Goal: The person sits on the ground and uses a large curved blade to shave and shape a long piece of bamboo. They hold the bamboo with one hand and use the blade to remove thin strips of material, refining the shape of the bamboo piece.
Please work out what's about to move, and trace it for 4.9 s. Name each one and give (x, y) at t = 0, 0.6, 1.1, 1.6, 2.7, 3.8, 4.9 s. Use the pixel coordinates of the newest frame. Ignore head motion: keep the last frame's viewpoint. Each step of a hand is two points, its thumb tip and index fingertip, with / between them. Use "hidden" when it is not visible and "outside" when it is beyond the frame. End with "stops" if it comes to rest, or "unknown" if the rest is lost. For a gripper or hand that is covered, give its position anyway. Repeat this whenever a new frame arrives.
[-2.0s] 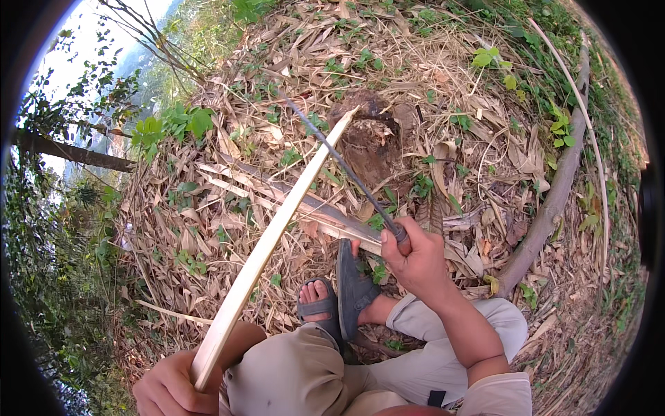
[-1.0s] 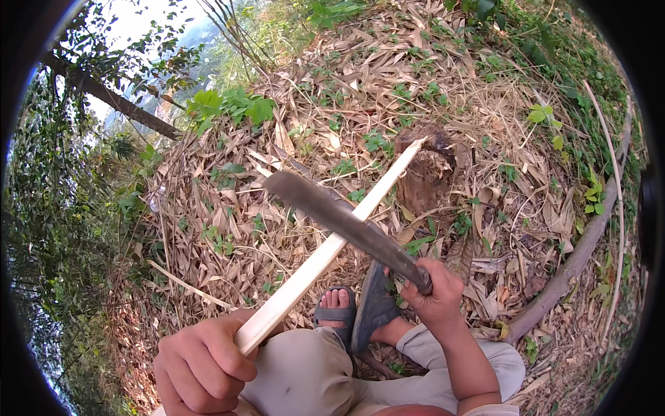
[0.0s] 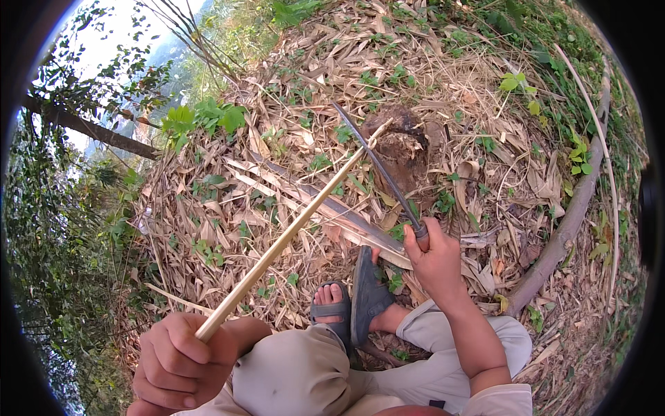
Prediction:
machete with dark blade and reddish handle: (381, 171) (333, 209) (405, 161) (406, 157) (392, 165) (371, 174) (407, 161)
left hand: (134, 415)/(191, 405) (132, 413)/(186, 403) (134, 412)/(188, 404) (137, 411)/(189, 401) outside outside outside/(204, 414)
right hand: (402, 237)/(415, 232) (396, 243)/(412, 230) (414, 213)/(430, 203) (421, 214)/(431, 212) (408, 227)/(419, 219) (413, 222)/(429, 224) (415, 213)/(418, 227)

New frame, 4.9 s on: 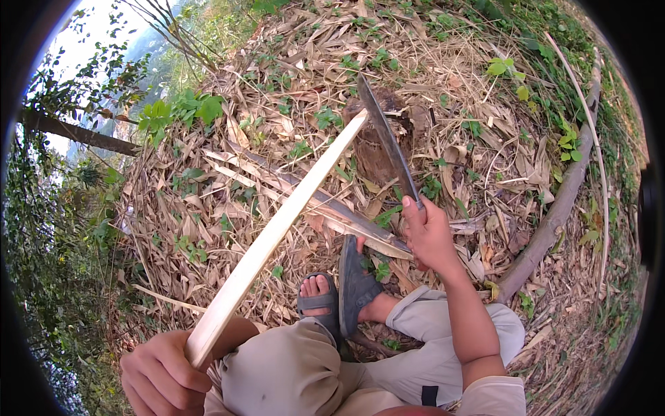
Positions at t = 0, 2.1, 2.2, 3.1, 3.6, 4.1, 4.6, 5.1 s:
machete with dark blade and reddish handle: (392, 148) (399, 148) (400, 147) (380, 154) (347, 165) (374, 153) (384, 146) (284, 222)
long shaved bamboo strip with one dark end: (265, 243) (238, 229) (237, 228) (229, 235) (229, 226) (230, 227) (255, 234) (257, 247)
left hand: outside (93, 374)/(135, 377) (94, 375)/(136, 378) (93, 366)/(133, 369) (86, 356)/(118, 357) (90, 352)/(118, 352) (120, 403)/(152, 398) outside/(175, 412)
right hand: (401, 202)/(405, 216) (404, 206)/(414, 206) (407, 204)/(417, 205) (395, 215)/(405, 217) (385, 223)/(397, 223) (392, 212)/(402, 212) (397, 209)/(408, 215) (375, 248)/(387, 247)

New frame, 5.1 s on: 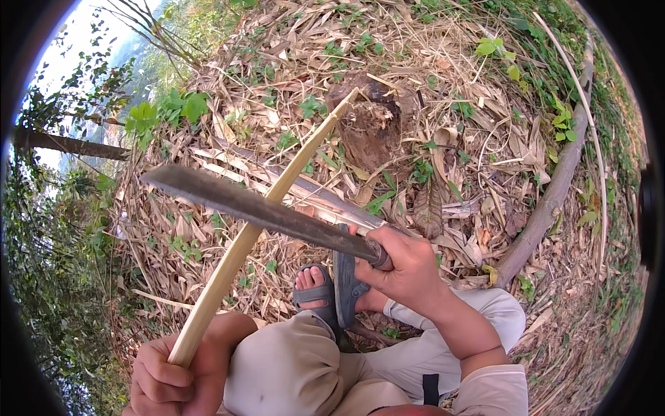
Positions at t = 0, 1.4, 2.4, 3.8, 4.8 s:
machete with dark blade and reddish handle: (270, 215) (356, 149) (394, 132) (287, 240) (303, 188)
long shaved bamboo strip with one dark end: (241, 244) (234, 241) (274, 234) (272, 259) (276, 243)
left hand: outside outside/(156, 409) outside outside outside
right hand: (367, 237)/(379, 235) (385, 209)/(398, 213) (405, 190)/(418, 196) (383, 224)/(401, 220) (388, 214)/(407, 215)

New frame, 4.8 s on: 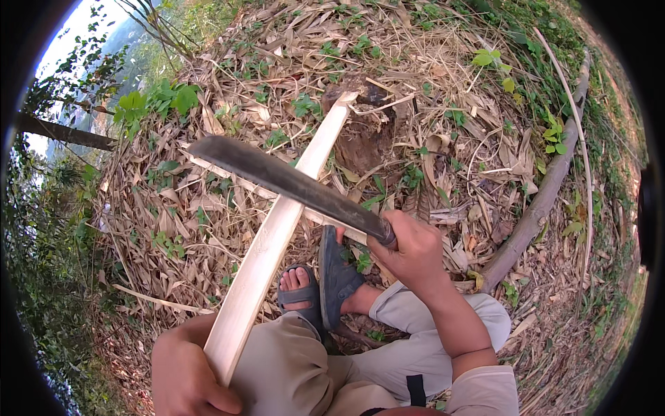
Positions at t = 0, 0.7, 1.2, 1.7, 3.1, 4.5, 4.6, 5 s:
machete with dark blade and reddish handle: (295, 185) (292, 192) (315, 169) (278, 213) (389, 119) (354, 140) (302, 205) (382, 125)
long shaved bamboo strip with one dark end: (270, 241) (271, 237) (270, 234) (269, 242) (279, 232) (280, 233) (277, 238) (282, 228)
left hand: outside outside outside outside outside outside outside/(217, 413) outside
right hand: (380, 216)/(399, 217) (377, 216)/(395, 214) (383, 201)/(399, 203) (358, 240)/(388, 228) (402, 178)/(417, 183) (392, 194)/(408, 193) (389, 196)/(406, 196) (400, 181)/(415, 182)

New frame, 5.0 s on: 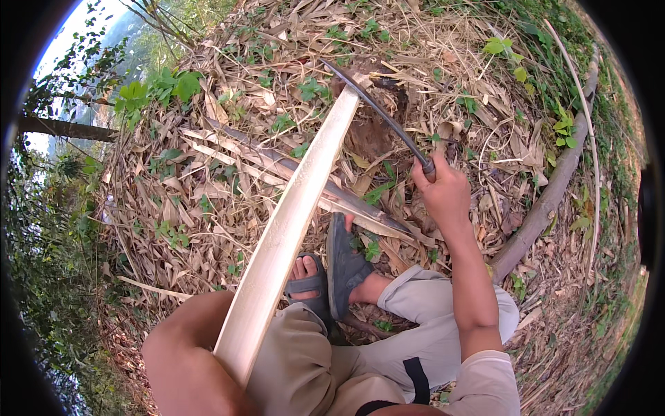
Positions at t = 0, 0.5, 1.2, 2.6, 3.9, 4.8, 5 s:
machete with dark blade and reddish handle: (387, 118) (387, 121) (391, 115) (394, 144) (342, 251) (331, 241) (333, 256)
long shaved bamboo strip with one dark end: (286, 229) (279, 236) (279, 235) (181, 257) (284, 209) (285, 193) (283, 202)
left hand: outside outside outside (59, 307)/(75, 321) (282, 207)/(280, 209) (294, 219)/(307, 224) (283, 221)/(295, 228)
right hand: (406, 175)/(421, 176) (411, 173)/(421, 179) (405, 178)/(415, 182) (394, 197)/(396, 212) (334, 288)/(339, 281) (327, 271)/(334, 271) (325, 286)/(334, 287)

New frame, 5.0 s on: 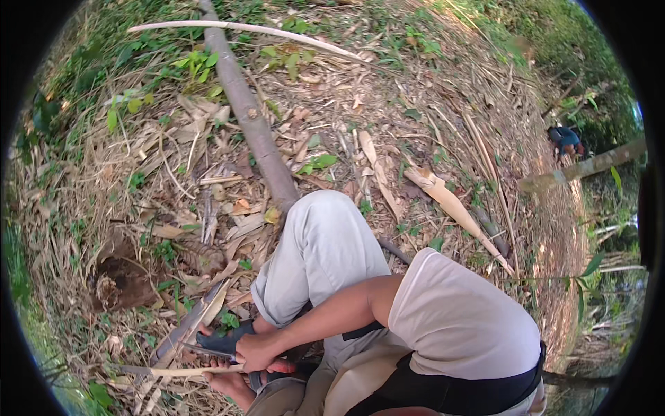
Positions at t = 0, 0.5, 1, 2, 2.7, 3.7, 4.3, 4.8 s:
machete with dark blade and reddish handle: (223, 355) (202, 314) (201, 310) (197, 310) (201, 311) (212, 295) (181, 335) (157, 351)
long shaved bamboo strip with one dark end: (177, 372) (222, 370) (237, 372) (245, 380) hidden (144, 312) (146, 331) (140, 346)
left hand: (200, 372)/(208, 366) (195, 356)/(202, 363) (196, 356)/(203, 364) (191, 355)/(200, 361) (179, 364)/(191, 368) (216, 367)/(216, 368) (212, 374)/(212, 366) (212, 387)/(226, 398)
right hand: (248, 369)/(253, 360) (231, 321)/(234, 319) (233, 321)/(234, 318) (231, 321)/(230, 316) (236, 321)/(235, 316) (239, 300)/(247, 296) (218, 323)/(201, 319) (183, 318)/(168, 318)

